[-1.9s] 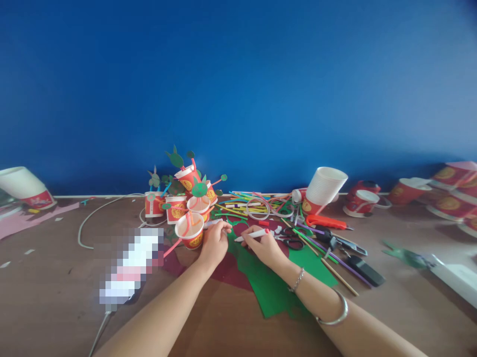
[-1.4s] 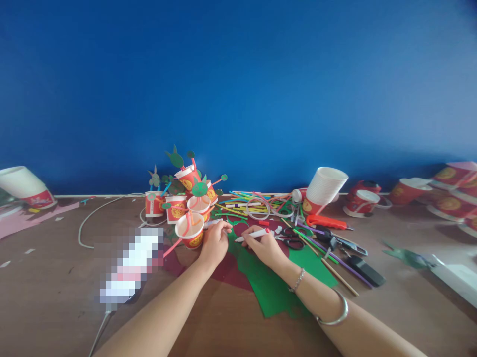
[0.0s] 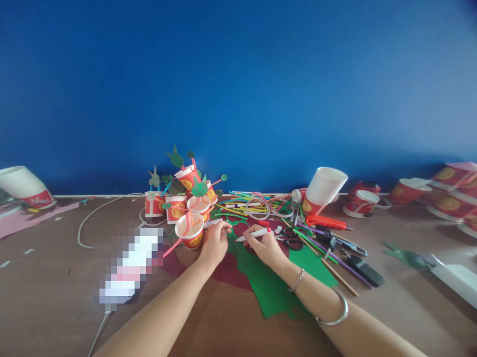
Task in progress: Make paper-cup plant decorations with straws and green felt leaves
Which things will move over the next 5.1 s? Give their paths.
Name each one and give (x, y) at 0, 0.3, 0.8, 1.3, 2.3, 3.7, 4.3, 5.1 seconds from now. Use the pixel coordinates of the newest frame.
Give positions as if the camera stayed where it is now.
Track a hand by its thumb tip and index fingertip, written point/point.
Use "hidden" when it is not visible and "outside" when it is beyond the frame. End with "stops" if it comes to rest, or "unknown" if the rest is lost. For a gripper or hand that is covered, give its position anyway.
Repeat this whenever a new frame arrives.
white marker with red end: (253, 235) (253, 235) (254, 235) (261, 234) (277, 228) (259, 241) (286, 214) (275, 220)
right hand: (244, 233)/(245, 239) (245, 234)/(245, 239) (245, 234)/(246, 241) (247, 229)/(248, 236) (267, 217)/(265, 223) (266, 256)/(254, 240) (278, 208)/(273, 220) (264, 216)/(262, 222)

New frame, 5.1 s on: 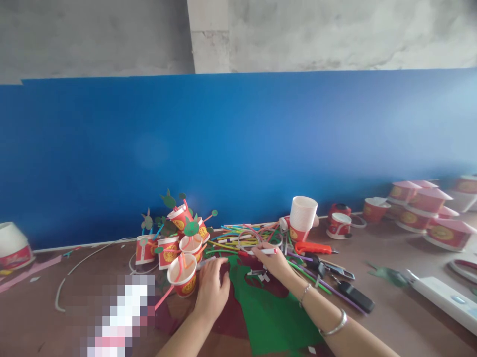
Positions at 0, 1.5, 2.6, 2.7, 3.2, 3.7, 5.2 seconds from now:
white marker with red end: (265, 252) (256, 251) (260, 230) (252, 231) (258, 242) stops
black-handled scissors: (262, 273) (262, 273) (262, 273) (262, 273) (269, 273) hidden (269, 281)
left hand: (223, 274)/(228, 263) (224, 274)/(229, 262) (223, 275)/(230, 265) (223, 276)/(230, 266) (226, 277)/(232, 268) (243, 291)/(236, 265) (244, 290)/(228, 252)
right hand: (254, 249)/(254, 255) (253, 244)/(249, 250) (253, 237)/(252, 245) (256, 241)/(256, 239) (280, 262)/(272, 261) unknown

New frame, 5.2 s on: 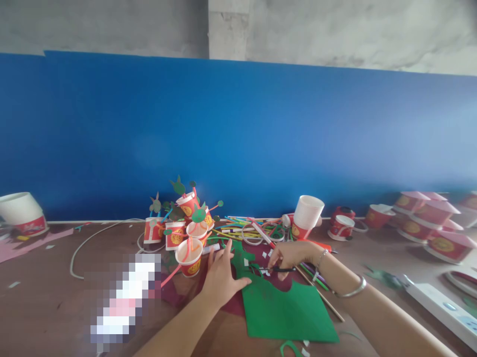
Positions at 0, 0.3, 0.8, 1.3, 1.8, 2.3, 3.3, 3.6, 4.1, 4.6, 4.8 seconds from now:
black-handled scissors: (273, 270) (272, 271) (268, 269) (264, 269) (258, 250) (253, 259) (246, 272) (245, 270) (247, 269) (260, 257) (260, 256)
large green felt sheet: (277, 306) (276, 316) (275, 315) (272, 315) (264, 322) stops
small green felt piece: hidden hidden hidden (233, 247) (231, 247) (223, 240) (225, 242) (224, 241) (228, 244) (238, 256) (242, 258)
left hand: (245, 276)/(232, 241) (230, 261)/(230, 238) (231, 257)/(225, 237) (229, 255)/(224, 238) (228, 251)/(223, 243) (230, 250)/(230, 259) (230, 251)/(228, 260) (230, 250)/(227, 260) (235, 254)/(233, 260) (242, 267)/(239, 266) (244, 271)/(238, 272)
right hand: (282, 282)/(269, 273) (280, 285)/(267, 275) (274, 284)/(262, 275) (265, 283)/(257, 277) (248, 249)/(249, 248) (242, 260)/(245, 260) (233, 276)/(240, 277) (232, 275)/(240, 278) (233, 272)/(241, 275) (246, 256)/(249, 253) (248, 256)/(253, 251)

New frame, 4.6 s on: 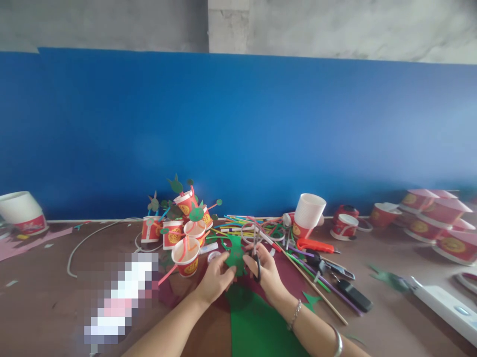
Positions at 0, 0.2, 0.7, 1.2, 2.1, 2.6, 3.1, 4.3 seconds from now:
black-handled scissors: (256, 257) (257, 256) (258, 255) (247, 265) (243, 269) stops
small green felt piece: (236, 256) (240, 258) (237, 244) (229, 241) (224, 241) (229, 246) stops
left hand: (240, 267)/(237, 266) (242, 271)/(236, 272) (233, 254)/(230, 260) (224, 249)/(224, 256) (221, 247)/(221, 259) (227, 252)/(226, 258) stops
right hand: (244, 256)/(248, 253) (246, 256)/(251, 251) (246, 255)/(252, 252) (235, 267)/(238, 270) (232, 275)/(235, 275) (230, 279)/(236, 279) stops

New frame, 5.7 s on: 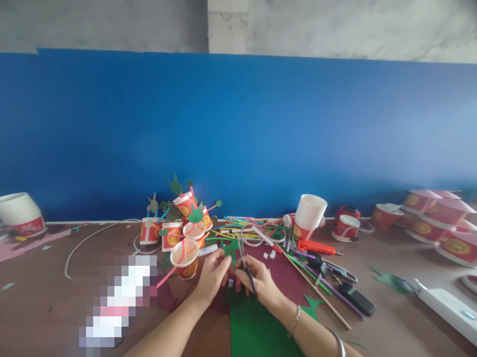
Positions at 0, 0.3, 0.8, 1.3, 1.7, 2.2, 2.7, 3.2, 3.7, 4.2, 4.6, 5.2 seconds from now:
right hand: (233, 270)/(237, 270) (229, 276)/(235, 278) (230, 277)/(237, 280) stops

